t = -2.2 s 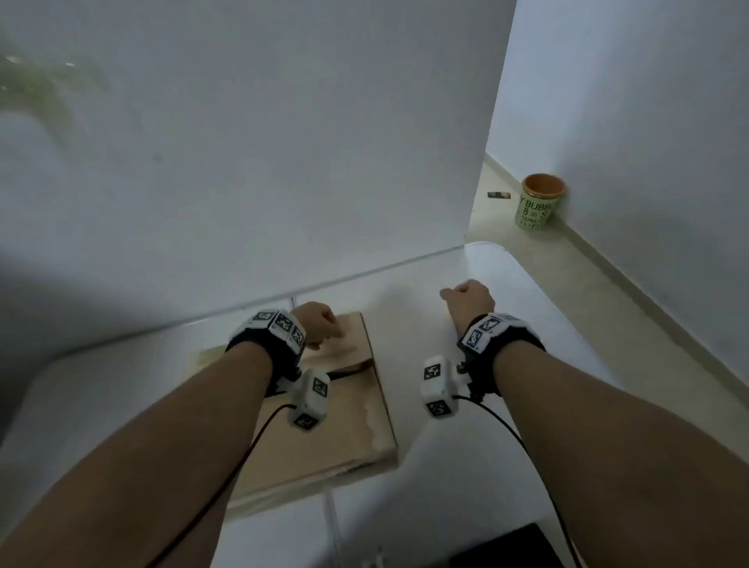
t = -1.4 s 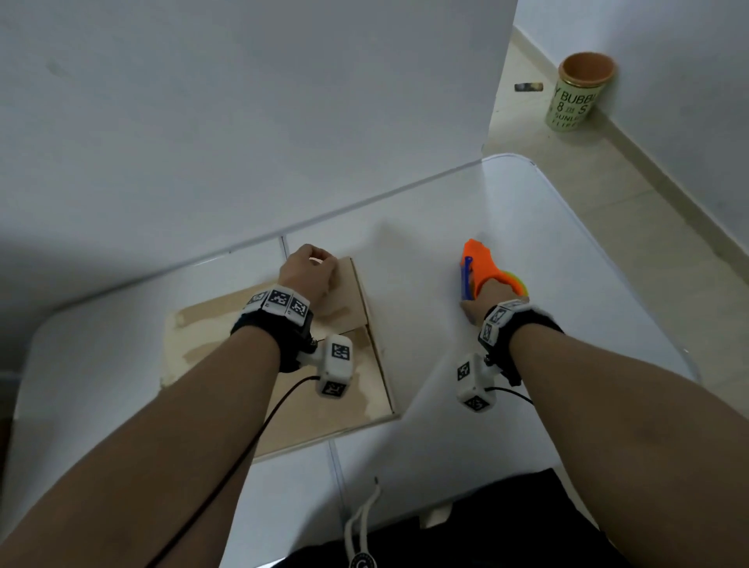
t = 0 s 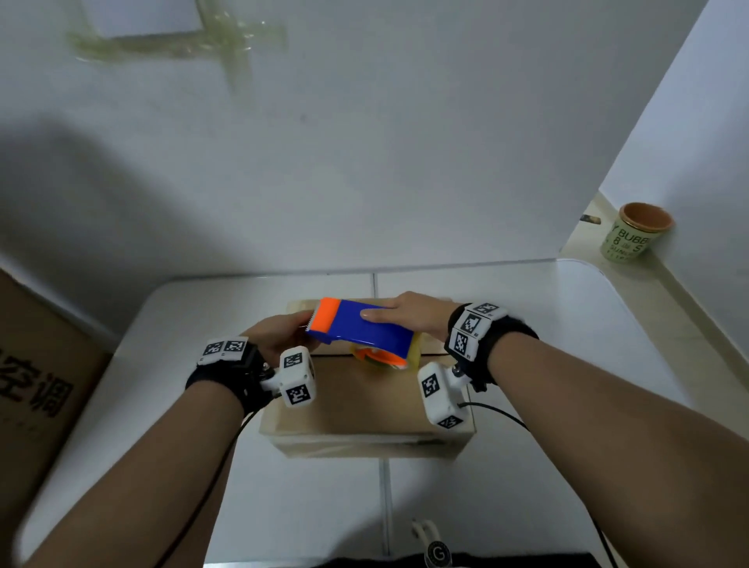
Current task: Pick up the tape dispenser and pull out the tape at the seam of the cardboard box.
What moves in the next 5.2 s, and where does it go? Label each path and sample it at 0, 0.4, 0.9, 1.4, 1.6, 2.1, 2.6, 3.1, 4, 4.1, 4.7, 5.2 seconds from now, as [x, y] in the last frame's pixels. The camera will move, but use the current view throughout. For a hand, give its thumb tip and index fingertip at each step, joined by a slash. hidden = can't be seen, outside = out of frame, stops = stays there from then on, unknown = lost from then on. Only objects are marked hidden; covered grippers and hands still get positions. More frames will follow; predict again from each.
blue and orange tape dispenser: [366, 331] [359, 336] [354, 340] [350, 339] [344, 336] [350, 344] [343, 344] [327, 350] stops
left hand: [322, 312]/[323, 323] [312, 310]/[323, 331] [307, 331]/[315, 333] [302, 329]/[307, 334] [292, 326]/[295, 331] [253, 337]/[260, 340] [254, 337]/[260, 341] [245, 348]/[251, 351] [273, 361]/[276, 366] [269, 361]/[268, 366] [293, 365]/[295, 367] [269, 342]/[303, 362]
right hand: [360, 312]/[370, 328] [348, 324]/[368, 332] [329, 316]/[366, 330] [326, 319]/[365, 330] [320, 318]/[360, 327] [322, 329]/[363, 333] [315, 329]/[352, 329] [298, 338]/[333, 335] stops

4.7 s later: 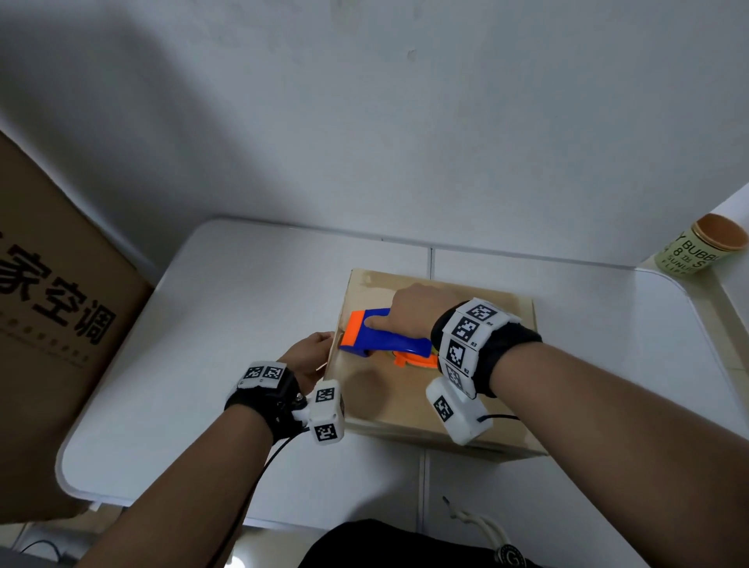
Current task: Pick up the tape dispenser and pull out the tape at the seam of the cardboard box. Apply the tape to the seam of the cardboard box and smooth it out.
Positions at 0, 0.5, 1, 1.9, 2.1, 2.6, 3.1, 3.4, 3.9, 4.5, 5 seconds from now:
blue and orange tape dispenser: [390, 337] [391, 338] [391, 338] [408, 257] [418, 252] [430, 246] [435, 251] [435, 251] [435, 251] [435, 251] [433, 243]
small cardboard box: [433, 367] [433, 367] [431, 371] [418, 313] [420, 308] [430, 307] [433, 307] [432, 312] [431, 310] stops
left hand: [350, 340]/[352, 342] [331, 312]/[362, 339] [348, 346]/[352, 384] [377, 294]/[357, 292] [378, 278]/[368, 274] [381, 262]/[366, 247] [406, 325]/[391, 285] [442, 361]/[411, 303] [444, 387]/[443, 321] [439, 387]/[457, 339] [429, 374]/[448, 331]
right hand: [369, 318]/[408, 326] [370, 318]/[408, 324] [370, 318]/[408, 327] [435, 251]/[406, 240] [432, 240]/[421, 233] [436, 232]/[434, 212] [497, 299]/[516, 289] [501, 323]/[514, 316] [478, 348]/[524, 312] [482, 267]/[486, 264] [438, 219]/[425, 228]

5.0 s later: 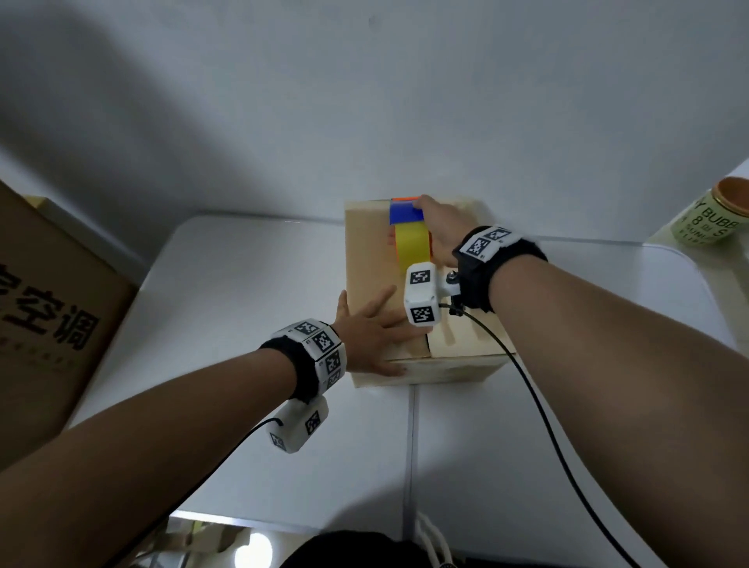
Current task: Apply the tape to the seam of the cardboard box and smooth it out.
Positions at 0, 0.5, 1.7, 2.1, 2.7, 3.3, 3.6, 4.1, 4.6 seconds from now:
blue and orange tape dispenser: [410, 231] [413, 232] [443, 319] [453, 366] [465, 404] [464, 407] [467, 413] [483, 468] [480, 457]
right hand: [412, 205]/[400, 215] [417, 202]/[407, 225] [438, 291]/[434, 309] [448, 336]/[438, 379] [472, 376]/[451, 413] [471, 387]/[449, 412] [476, 394]/[452, 424] [491, 448]/[468, 470] [482, 429]/[470, 472]

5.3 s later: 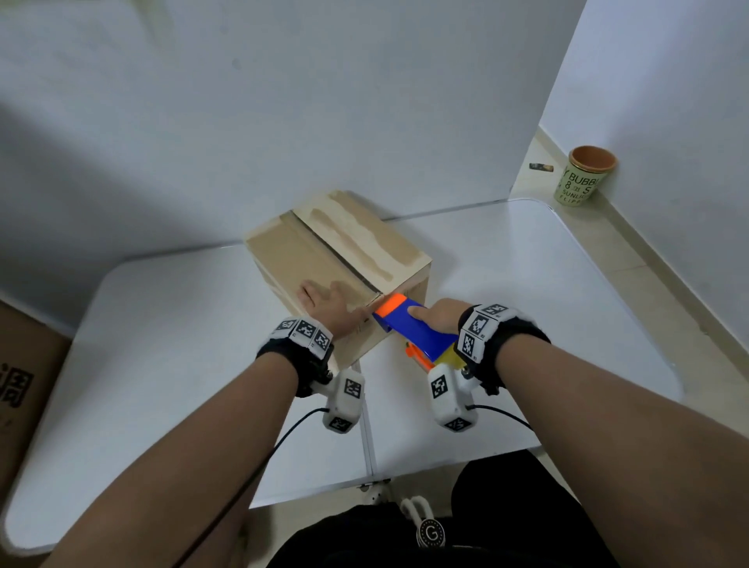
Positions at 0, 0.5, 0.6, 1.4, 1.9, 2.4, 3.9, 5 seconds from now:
blue and orange tape dispenser: [417, 331] [415, 330] [416, 329] [412, 330] [421, 340] [418, 350] [432, 358] [443, 327]
left hand: [366, 305]/[334, 286] [312, 246]/[304, 226] [313, 234]/[305, 215] [364, 271]/[348, 248] [382, 313]/[378, 283] [366, 322]/[375, 281] [392, 295]/[382, 264] unknown
right hand: [411, 306]/[432, 327] [410, 312]/[442, 321] [411, 313]/[447, 320] [410, 315]/[446, 330] [414, 319]/[439, 335] [400, 338]/[414, 366] [420, 342]/[441, 355] [440, 318]/[452, 321]

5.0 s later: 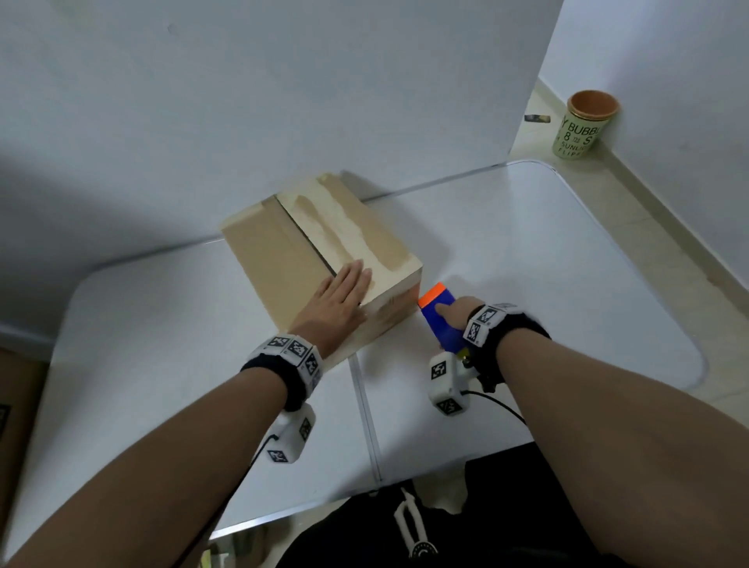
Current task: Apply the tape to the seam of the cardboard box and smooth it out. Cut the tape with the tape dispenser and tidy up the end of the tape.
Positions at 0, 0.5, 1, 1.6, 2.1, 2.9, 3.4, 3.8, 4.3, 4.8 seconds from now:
blue and orange tape dispenser: [445, 320] [377, 228] [361, 262] [362, 262] [363, 258] [334, 276] [342, 287] [335, 293] [363, 296] [355, 303]
right hand: [441, 311]/[454, 311] [370, 239]/[399, 235] [350, 276]/[371, 263] [348, 277]/[370, 266] [352, 271]/[378, 268] [306, 268]/[351, 275] [313, 283]/[360, 284] [307, 286]/[355, 285] [332, 298]/[376, 283] [335, 300]/[372, 291]

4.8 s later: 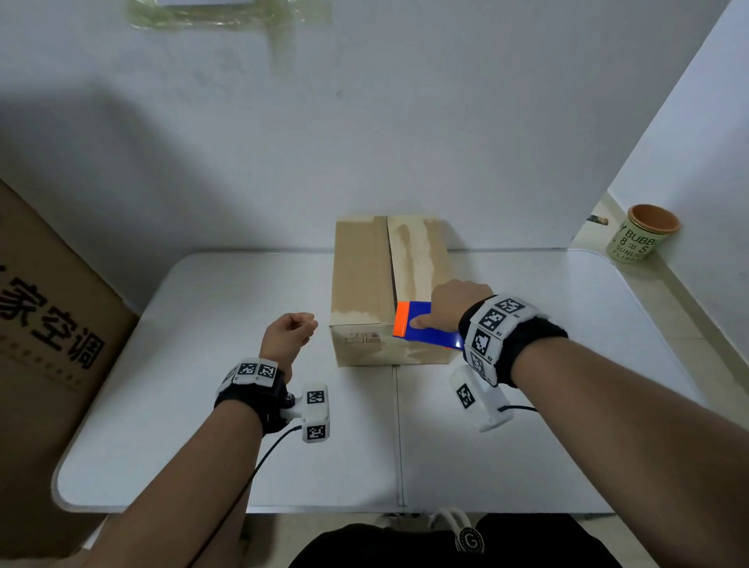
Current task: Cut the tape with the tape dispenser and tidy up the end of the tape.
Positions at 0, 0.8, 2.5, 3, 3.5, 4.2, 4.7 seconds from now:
left hand: [314, 325]/[314, 319] [309, 320]/[318, 318] [340, 331]/[336, 322] [311, 310]/[328, 326] [320, 323]/[322, 326] [327, 328]/[329, 330] [329, 319]/[332, 318]

